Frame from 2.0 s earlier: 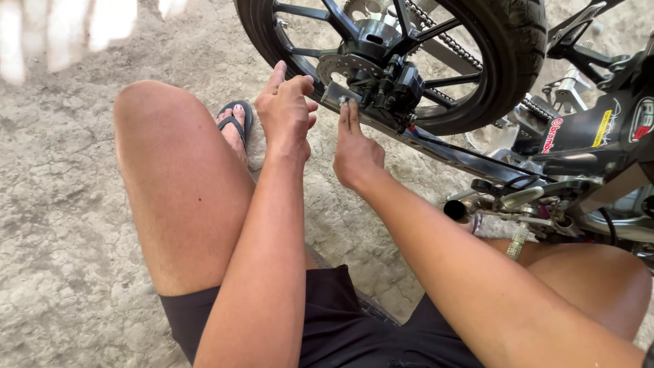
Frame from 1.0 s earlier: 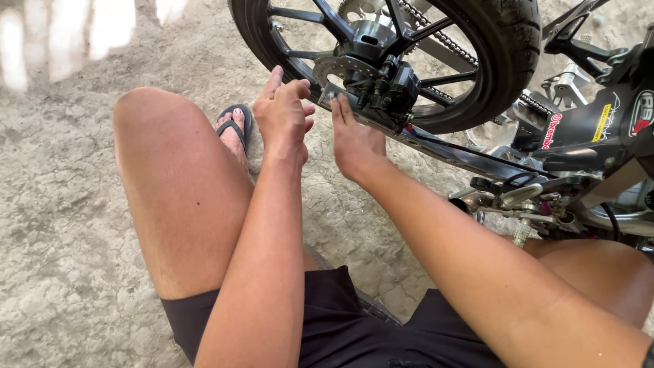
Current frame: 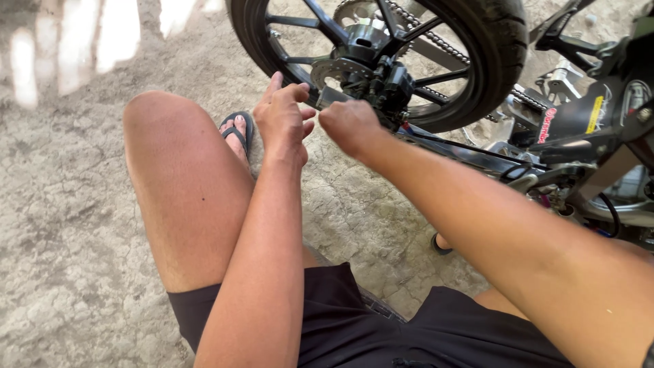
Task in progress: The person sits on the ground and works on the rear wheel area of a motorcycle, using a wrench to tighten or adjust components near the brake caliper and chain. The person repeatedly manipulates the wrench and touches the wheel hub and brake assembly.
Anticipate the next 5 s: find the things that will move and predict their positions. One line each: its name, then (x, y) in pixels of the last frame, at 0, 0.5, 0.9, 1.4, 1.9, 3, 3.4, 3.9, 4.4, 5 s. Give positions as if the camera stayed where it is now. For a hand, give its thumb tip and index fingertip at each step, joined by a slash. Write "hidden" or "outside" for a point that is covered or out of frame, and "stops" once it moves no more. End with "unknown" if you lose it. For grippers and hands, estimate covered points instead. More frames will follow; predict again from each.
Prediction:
small grey piece of sandpaper: (339, 109) (354, 134) (400, 149) (412, 168) (413, 161) (411, 152) (408, 161) (410, 164) (411, 160) (402, 158)
left hand: (303, 93)/(279, 74) (335, 111)/(348, 102) (390, 152)/(391, 144) (405, 167)/(403, 154) (404, 162)/(399, 152) (391, 153)/(394, 144) (389, 157)/(395, 152) (400, 157)/(400, 147) (396, 152)/(398, 143) (396, 166)/(394, 141)
right hand: (337, 122)/(335, 125) (360, 143)/(356, 137) (407, 159)/(404, 153) (431, 178)/(422, 172) (423, 172)/(416, 167) (428, 160)/(416, 161) (419, 156)/(419, 153) (420, 156)/(415, 155) (425, 154)/(426, 147) (418, 154)/(411, 147)

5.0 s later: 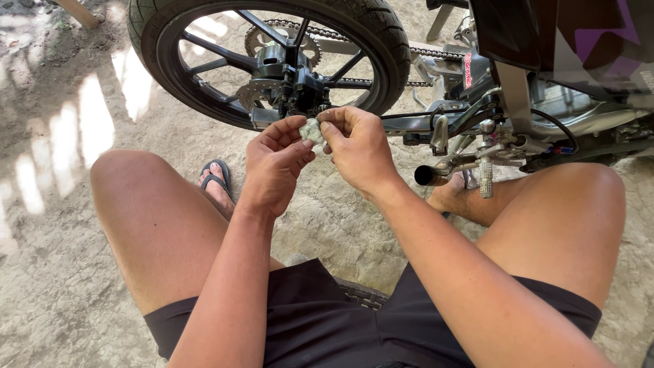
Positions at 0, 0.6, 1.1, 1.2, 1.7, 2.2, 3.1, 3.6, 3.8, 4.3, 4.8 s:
small grey piece of sandpaper: (312, 132) (299, 121) (296, 132) (282, 120) (261, 101) (259, 108) (267, 112) (249, 107) (247, 108) (265, 108) (281, 115)
left hand: (307, 141)/(303, 121) (295, 124)/(294, 116) (290, 122)/(293, 123) (279, 119)/(280, 118) (260, 102)/(258, 96) (267, 119)/(263, 114) (269, 142)/(272, 112) (252, 145)/(248, 110) (254, 148)/(249, 111) (273, 152)/(270, 110) (271, 152)/(279, 110)
right hand: (321, 123)/(317, 120) (311, 114)/(312, 110) (302, 115)/(310, 93) (308, 105)/(314, 90) (344, 138)/(345, 130) (329, 146)/(332, 138) (333, 154)/(336, 145) (329, 157)/(334, 145) (328, 158)/(333, 144) (326, 160)/(331, 146) (323, 168)/(328, 152)

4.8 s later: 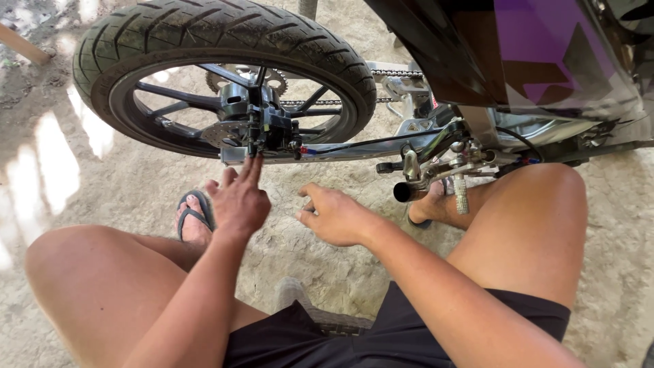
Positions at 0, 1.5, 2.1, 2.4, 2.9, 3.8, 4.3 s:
small grey piece of sandpaper: (253, 154) (232, 152) (267, 152) (233, 142) (227, 146) (250, 142) (250, 142)
left hand: (248, 193)/(252, 150) (241, 186)/(239, 147) (262, 184)/(267, 146) (244, 181)/(246, 140) (240, 188)/(240, 145) (252, 182)/(260, 143) (252, 184)/(260, 146)
right hand: (298, 213)/(304, 191) (300, 221)/(304, 194) (298, 227)/(303, 200) (304, 226)/(308, 199) (301, 229)/(307, 203) (316, 228)/(322, 201) (315, 227)/(321, 200)

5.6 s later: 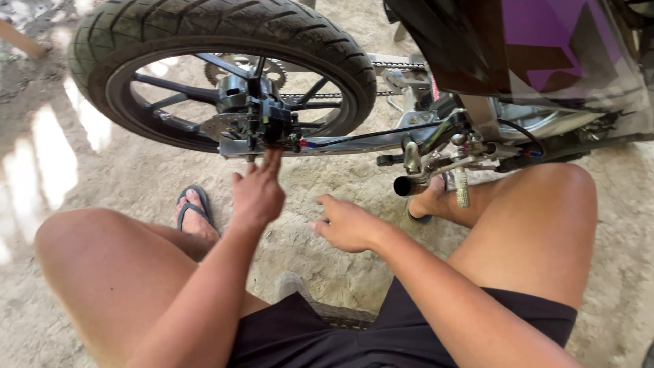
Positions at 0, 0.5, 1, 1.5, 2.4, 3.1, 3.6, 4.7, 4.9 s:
small grey piece of sandpaper: (273, 149) (275, 147) (281, 144) (276, 149) (236, 143) (273, 150) (249, 145) (242, 143) (285, 149)
left hand: (267, 185)/(272, 142) (269, 174)/(275, 138) (273, 176)/(280, 141) (270, 184)/(274, 145) (247, 182)/(249, 138) (277, 178)/(276, 143) (260, 187)/(253, 145) (258, 184)/(248, 143) (285, 182)/(281, 143)
right hand: (314, 225)/(319, 199) (323, 227)/(326, 198) (316, 229)/(322, 202) (313, 232)/(317, 202) (319, 224)/(326, 198) (321, 220)/(327, 196) (326, 217)/(334, 194) (331, 216)/(339, 192) (327, 217)/(334, 194)

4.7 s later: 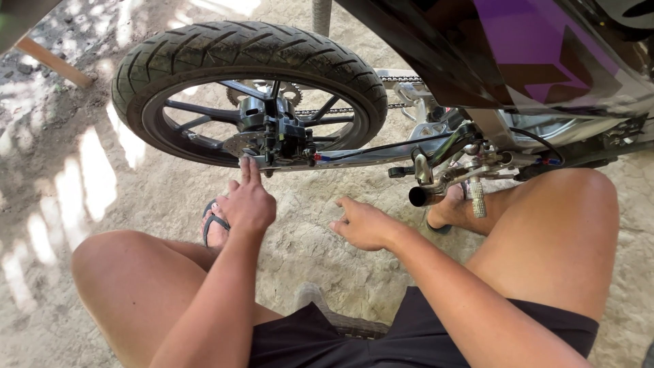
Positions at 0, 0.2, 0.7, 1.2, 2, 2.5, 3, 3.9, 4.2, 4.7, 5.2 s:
small grey piece of sandpaper: (247, 157) (288, 162) (294, 160) (289, 162) (266, 171) (283, 167) (276, 164) (264, 157) (298, 162) (296, 164) (298, 167)
left hand: (262, 197)/(253, 158) (289, 194)/(284, 156) (295, 190)/(290, 157) (292, 191)/(289, 157) (273, 195)/(263, 157) (284, 197)/(280, 159) (277, 198)/(278, 156) (263, 197)/(271, 158) (289, 198)/(297, 160) (296, 199)/(294, 160) (297, 202)/(296, 163)
right hand: (332, 226)/(341, 202) (329, 227)/(336, 204) (333, 229)/(340, 205) (330, 234)/(337, 208) (332, 235)/(339, 209) (339, 233)/(347, 207) (339, 232)/(347, 206) (341, 234)/(349, 208) (337, 238)/(344, 213) stops

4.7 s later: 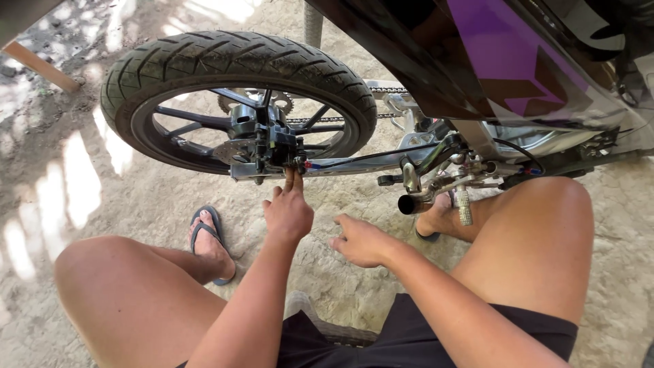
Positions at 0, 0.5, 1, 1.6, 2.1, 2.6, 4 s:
small grey piece of sandpaper: (292, 169) (294, 172) (278, 168) (280, 169) (301, 171) (294, 170) (286, 173)
left hand: (293, 203)/(290, 165) (294, 207)/(292, 168) (281, 206)/(276, 166) (281, 204)/(279, 165) (299, 211)/(302, 170) (292, 209)/(293, 167) (289, 211)/(287, 169)

